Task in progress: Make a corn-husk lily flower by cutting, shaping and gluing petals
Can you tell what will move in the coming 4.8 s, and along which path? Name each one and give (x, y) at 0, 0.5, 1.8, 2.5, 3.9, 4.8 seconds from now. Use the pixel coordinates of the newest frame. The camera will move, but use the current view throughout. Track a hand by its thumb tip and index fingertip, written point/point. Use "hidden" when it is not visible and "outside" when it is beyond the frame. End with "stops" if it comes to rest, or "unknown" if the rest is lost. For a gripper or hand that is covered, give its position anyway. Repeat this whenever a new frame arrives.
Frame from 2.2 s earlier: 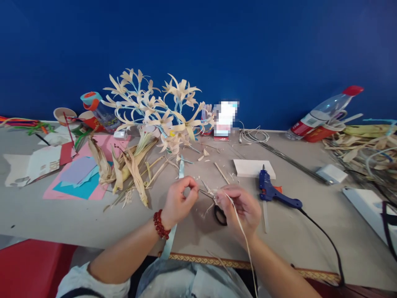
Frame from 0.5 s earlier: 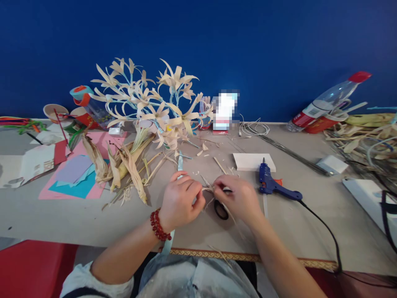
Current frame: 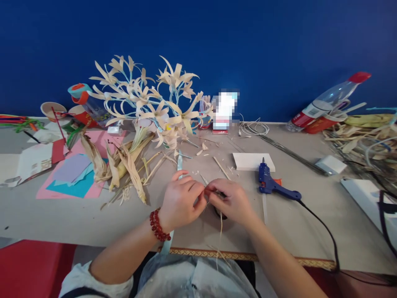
pale corn-husk petal strip: (209, 193) (208, 191) (207, 189) (206, 190) (208, 180) (212, 194)
left hand: (201, 192)/(201, 199) (200, 191)/(201, 197) (200, 190)/(200, 196) (200, 189)/(201, 195) (199, 185)/(204, 190) (208, 197)/(204, 201)
right hand: (210, 193)/(208, 198) (207, 193)/(205, 195) (207, 189)/(207, 194) (209, 189)/(209, 193) (220, 183)/(213, 181) (219, 192)/(210, 190)

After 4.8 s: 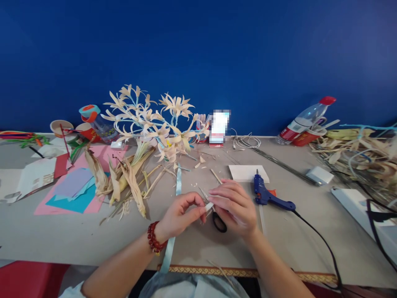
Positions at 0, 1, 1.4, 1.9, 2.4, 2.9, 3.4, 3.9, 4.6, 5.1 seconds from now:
pale corn-husk petal strip: (210, 205) (208, 204) (208, 206) (207, 206) (208, 206) (210, 206) (211, 208) (209, 215) (211, 208) (211, 205)
left hand: (207, 208)/(203, 212) (205, 206)/(201, 211) (205, 208)/(201, 211) (205, 208)/(201, 213) (205, 209)/(200, 213) (206, 211)/(199, 215) (206, 214)/(201, 218) (207, 216)/(200, 220) (206, 214)/(199, 219) (208, 209)/(205, 213)
right hand: (216, 203)/(207, 201) (213, 204)/(206, 203) (214, 205)/(209, 207) (213, 207)/(209, 209) (217, 205)/(214, 206) (227, 200)/(225, 201) (222, 201)/(220, 201) (216, 209)/(210, 211) (221, 201)/(218, 203) (219, 199)/(212, 197)

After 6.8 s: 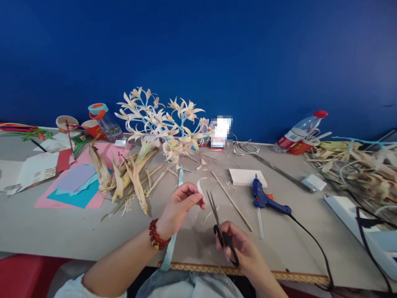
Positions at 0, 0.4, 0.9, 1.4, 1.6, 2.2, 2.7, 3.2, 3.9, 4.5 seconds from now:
black-handled scissors: (219, 229) (213, 222) (212, 222) (211, 221) (211, 220) (211, 221) (216, 229) (218, 232) stops
pale corn-husk petal strip: (200, 187) (199, 189) (199, 189) (198, 188) (197, 188) (198, 188) (202, 192) (204, 195) stops
left hand: (202, 194)/(199, 195) (202, 193)/(198, 196) (203, 194)/(198, 197) (202, 194)/(198, 197) (202, 194)/(198, 197) (202, 194)/(198, 198) (206, 198)/(200, 201) (209, 208)/(204, 210) stops
right hand: (226, 247)/(223, 240) (214, 238)/(215, 235) (208, 238)/(215, 236) (205, 236)/(214, 236) (204, 236)/(214, 236) (207, 235)/(215, 236) (218, 242)/(222, 244) (218, 244)/(224, 245) (216, 244)/(227, 247) (221, 244)/(228, 246)

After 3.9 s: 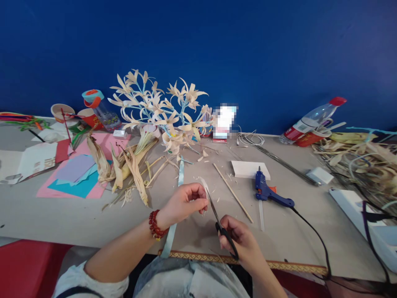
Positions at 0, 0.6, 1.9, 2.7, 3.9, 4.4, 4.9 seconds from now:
black-handled scissors: (219, 223) (220, 225) (229, 196) (231, 195) (217, 217) (219, 216) (220, 220)
pale corn-husk petal strip: (205, 187) (205, 187) (212, 207) (207, 193) (202, 190) (203, 190) (207, 196)
left hand: (211, 200)/(203, 202) (212, 202)/(203, 202) (217, 210)/(208, 209) (208, 194)/(206, 197) (207, 193)/(202, 196) (208, 192)/(206, 198) (211, 201)/(205, 206)
right hand: (216, 236)/(226, 238) (221, 236)/(227, 237) (213, 208)/(224, 202) (213, 200)/(218, 200) (212, 227)/(222, 227) (215, 224)/(225, 228) (218, 233)/(227, 231)

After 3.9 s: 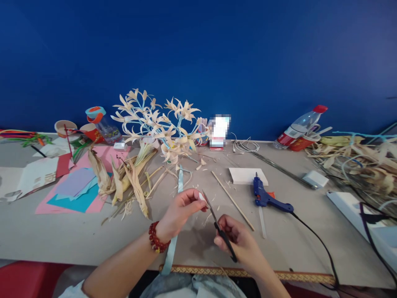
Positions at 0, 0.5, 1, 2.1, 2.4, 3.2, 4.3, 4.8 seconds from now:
black-handled scissors: (217, 225) (220, 225) (221, 228) (222, 229) (223, 229) (231, 200) (214, 224) (214, 224)
pale corn-husk petal strip: (202, 198) (202, 198) (207, 204) (208, 208) (208, 209) (213, 214) (201, 197) (201, 198)
left hand: (206, 201)/(202, 204) (207, 200)/(206, 206) (210, 209)/(205, 215) (211, 210)/(206, 216) (211, 211)/(205, 217) (211, 215)/(210, 218) (204, 201)/(198, 205) (204, 202)/(198, 204)
right hand: (212, 236)/(223, 236) (216, 233)/(226, 237) (219, 242)/(229, 240) (221, 242)/(229, 242) (222, 242)/(232, 242) (215, 215)/(224, 206) (208, 236)/(218, 234) (209, 239)/(219, 235)

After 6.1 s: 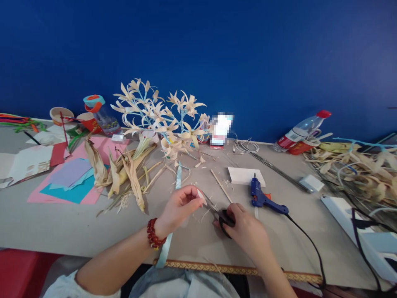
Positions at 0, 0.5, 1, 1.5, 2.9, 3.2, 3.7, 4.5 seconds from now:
left hand: (205, 198)/(200, 202) (202, 197)/(200, 202) (202, 199)/(204, 190) (200, 200)/(201, 205) (198, 197)/(199, 202) (197, 196)/(200, 197) (194, 193)/(197, 199) (199, 195)/(199, 203)
right hand: (221, 220)/(229, 219) (213, 204)/(204, 202) (212, 193)/(210, 198) (206, 199)/(205, 202) (209, 201)/(204, 201) (210, 199)/(206, 200) (214, 196)/(211, 199) (210, 199)/(206, 200)

